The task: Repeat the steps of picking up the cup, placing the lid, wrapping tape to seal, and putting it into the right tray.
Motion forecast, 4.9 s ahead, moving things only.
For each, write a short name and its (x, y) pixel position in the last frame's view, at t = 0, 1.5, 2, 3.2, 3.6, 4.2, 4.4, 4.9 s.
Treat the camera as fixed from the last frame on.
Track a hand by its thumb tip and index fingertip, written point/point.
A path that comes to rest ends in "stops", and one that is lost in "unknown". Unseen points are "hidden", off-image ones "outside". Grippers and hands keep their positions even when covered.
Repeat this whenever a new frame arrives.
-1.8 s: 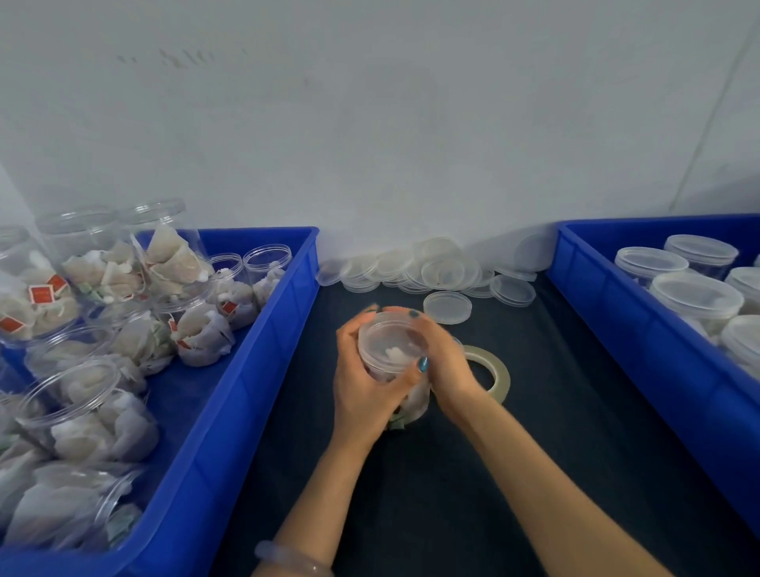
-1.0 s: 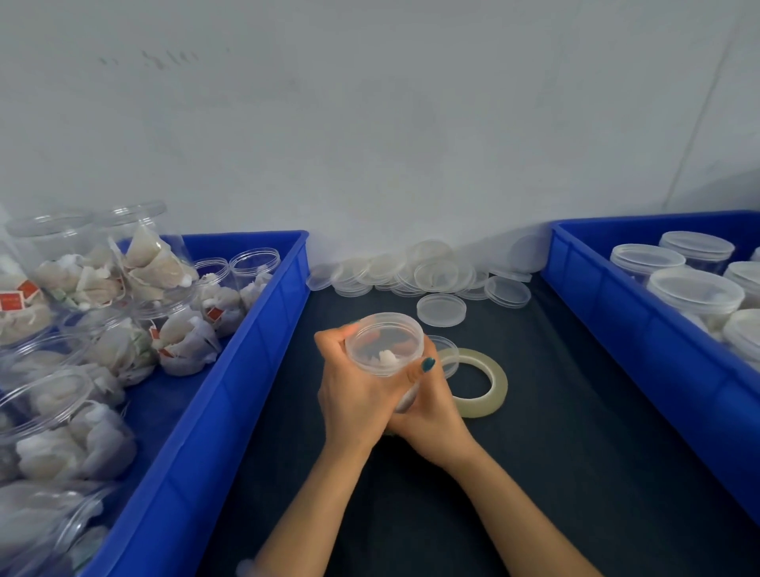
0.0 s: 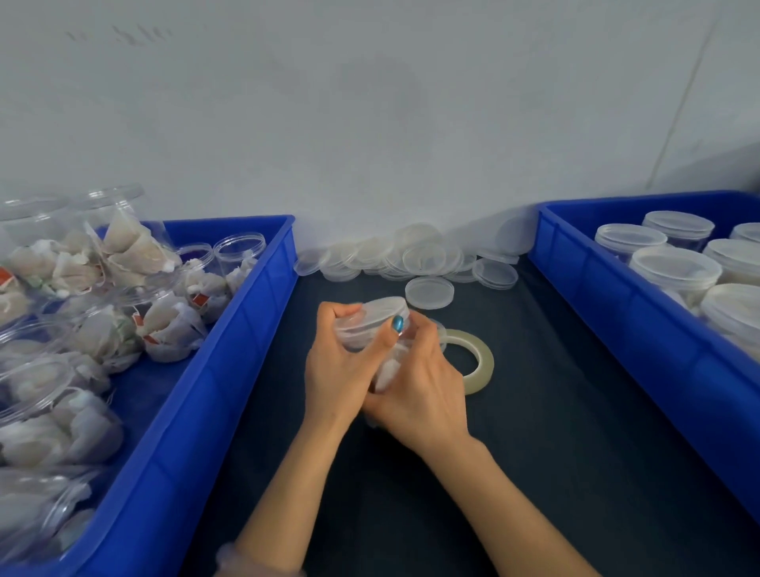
clear plastic jar of tea bags with label: (386, 371) (389, 362) (399, 352) (393, 358) (393, 360) (381, 404) (383, 393) (386, 389)
translucent round plastic lid: (370, 320) (366, 327) (388, 309) (378, 316) (365, 326) (365, 332) (372, 320) (358, 337)
left hand: (397, 329)/(363, 311) (379, 316)/(382, 292) (387, 321)/(383, 288) (384, 327)/(383, 294) (395, 325)/(371, 284) (366, 335)/(379, 295) (361, 331)/(360, 283) (388, 342)/(385, 310)
right hand: (348, 395)/(398, 310) (360, 388)/(397, 303) (376, 381)/(406, 298) (362, 385)/(396, 298) (364, 381)/(397, 302) (381, 400)/(353, 367) (375, 389)/(361, 347) (362, 404)/(369, 348)

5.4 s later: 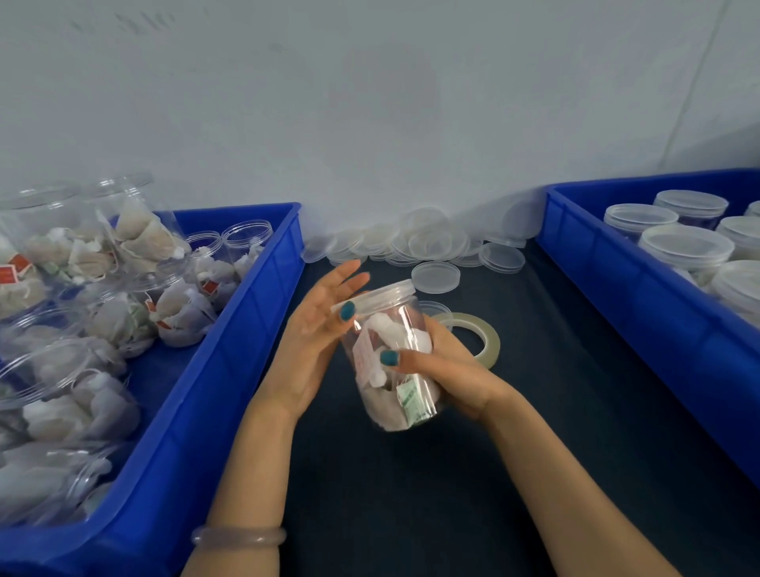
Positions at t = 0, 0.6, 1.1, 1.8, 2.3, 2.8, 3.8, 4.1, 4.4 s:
clear plastic jar of tea bags with label: (393, 365) (398, 358) (395, 387) (383, 356) (406, 346) stops
translucent round plastic lid: (378, 299) (377, 309) (377, 324) (377, 314) (402, 301) stops
roll of clear yellowish tape: (464, 343) (464, 343) (464, 343) (455, 343) (479, 316) (443, 297) (425, 300) (432, 290) (437, 290)
clear round plastic lid: (430, 318) (430, 318) (430, 318) (430, 318) (468, 313) (533, 342) stops
left hand: (368, 313)/(364, 267) (400, 311)/(403, 287) (385, 318)/(405, 299) (410, 319)/(391, 294) (434, 309)/(400, 273) (429, 301)/(415, 266) (400, 292)/(392, 294) (378, 279)/(381, 285) (377, 276)/(380, 288)
right hand: (390, 368)/(371, 328) (364, 385)/(387, 319) (392, 384)/(366, 355) (451, 369)/(456, 347) (514, 278)/(493, 303) (447, 310)/(435, 308) (431, 324)/(424, 319) (425, 323)/(422, 317) (426, 318)/(425, 319)

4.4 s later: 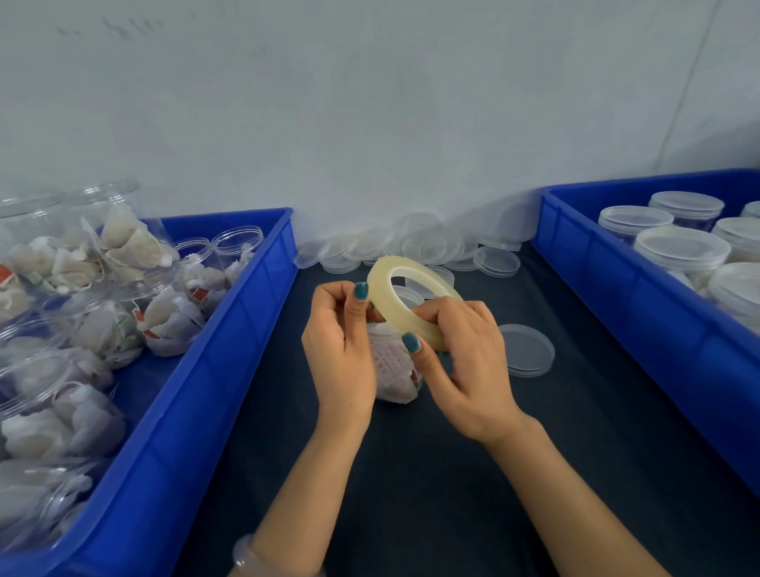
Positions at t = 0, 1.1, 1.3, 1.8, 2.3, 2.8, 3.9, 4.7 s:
clear plastic jar of tea bags with label: (393, 359) (393, 359) (393, 359) (393, 359) (393, 359) (393, 359) (375, 360) (388, 391)
translucent round plastic lid: (394, 307) (394, 307) (394, 307) (394, 307) (394, 307) (394, 307) (373, 312) (388, 327)
roll of clear yellowish tape: (414, 303) (445, 286) (439, 290) (492, 282) (488, 296) (480, 296) (461, 291) (444, 303)
left hand: (362, 284)/(367, 296) (399, 316)/(388, 297) (401, 320)/(394, 310) (381, 328)/(372, 318) (351, 352)/(324, 347) (364, 327)/(338, 291) (397, 335)/(362, 292) (375, 332)/(401, 317)
right hand: (414, 327)/(414, 328) (445, 333)/(427, 302) (434, 331)/(420, 299) (470, 304)/(496, 315) (448, 320)/(492, 328) (446, 314)/(482, 323) (454, 322)/(458, 327) (438, 317)/(434, 324)

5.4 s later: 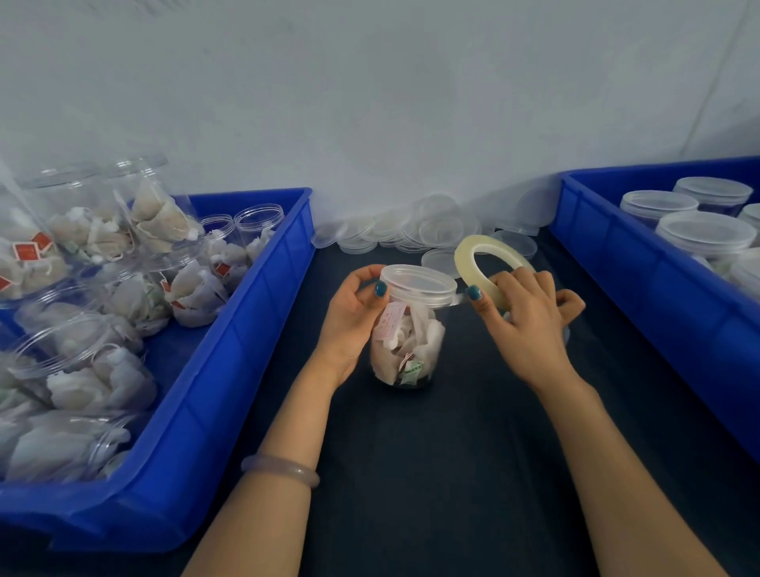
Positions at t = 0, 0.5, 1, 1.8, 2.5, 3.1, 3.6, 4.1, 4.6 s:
clear plastic jar of tea bags with label: (408, 334) (409, 342) (397, 342) (413, 341) (415, 351) (423, 365) (439, 387) (430, 354) (426, 353)
translucent round plastic lid: (418, 283) (410, 288) (400, 290) (408, 299) (415, 308) (438, 301) (458, 325) (435, 307) (424, 309)
roll of clear yellowish tape: (495, 272) (470, 280) (490, 278) (470, 298) (486, 274) (475, 272) (531, 245) (480, 314) (486, 335)
left hand: (399, 290)/(391, 276) (438, 317)/(405, 274) (420, 315)/(401, 276) (437, 337)/(406, 279) (423, 341)/(414, 281) (474, 312)/(432, 278) (478, 330)/(454, 297) (455, 289)/(442, 266) (383, 286)/(422, 299)
right hand: (471, 283)/(481, 298) (451, 292)/(460, 303) (469, 290)/(495, 307) (451, 304)/(470, 311) (467, 291)/(485, 299) (480, 299)/(466, 297) (506, 241)/(508, 261) (461, 332)/(452, 336) (414, 372)/(432, 300)

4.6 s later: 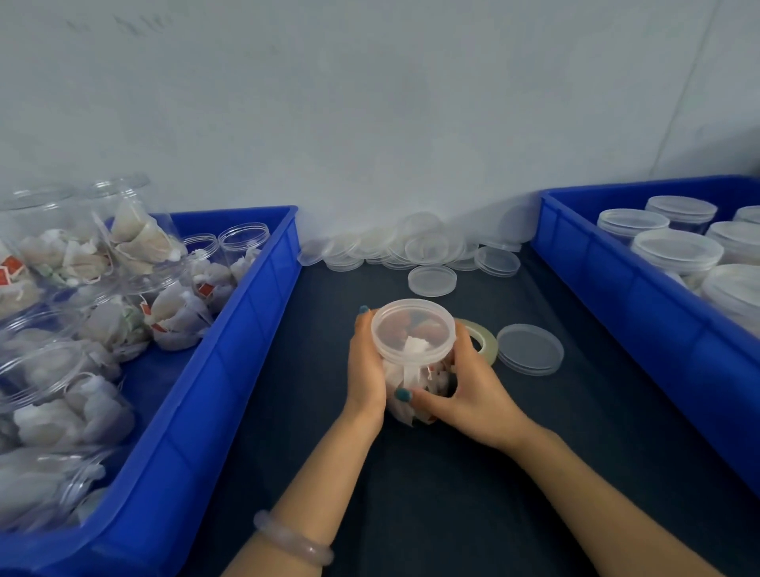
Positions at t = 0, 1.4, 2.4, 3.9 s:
clear plastic jar of tea bags with label: (416, 375) (644, 205) (697, 220) hidden
translucent round plastic lid: (413, 330) (697, 162) (732, 169) hidden
left hand: (372, 307)/(410, 318) (442, 360)/(447, 346) (428, 358)/(434, 345) unknown
right hand: (404, 393)/(421, 320) (636, 169)/(679, 196) (668, 206)/outside unknown

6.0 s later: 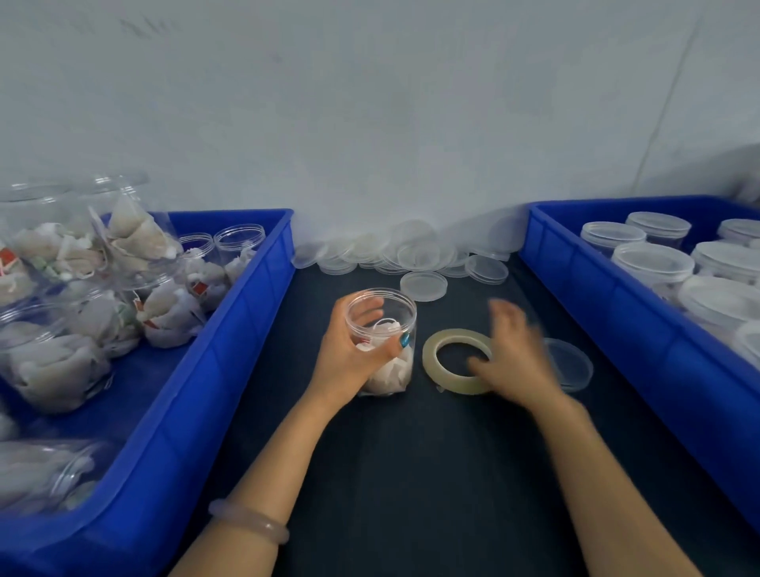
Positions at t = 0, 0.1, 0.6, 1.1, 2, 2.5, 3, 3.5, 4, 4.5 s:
roll of clear yellowish tape: (461, 360) (461, 360) (461, 360) (461, 360) (461, 360) (461, 360) (461, 360) (467, 357) (442, 317) (437, 306)
clear round plastic lid: (563, 364) (552, 353) (500, 298) (383, 314) (425, 305) (426, 305) (417, 305) (385, 296) stops

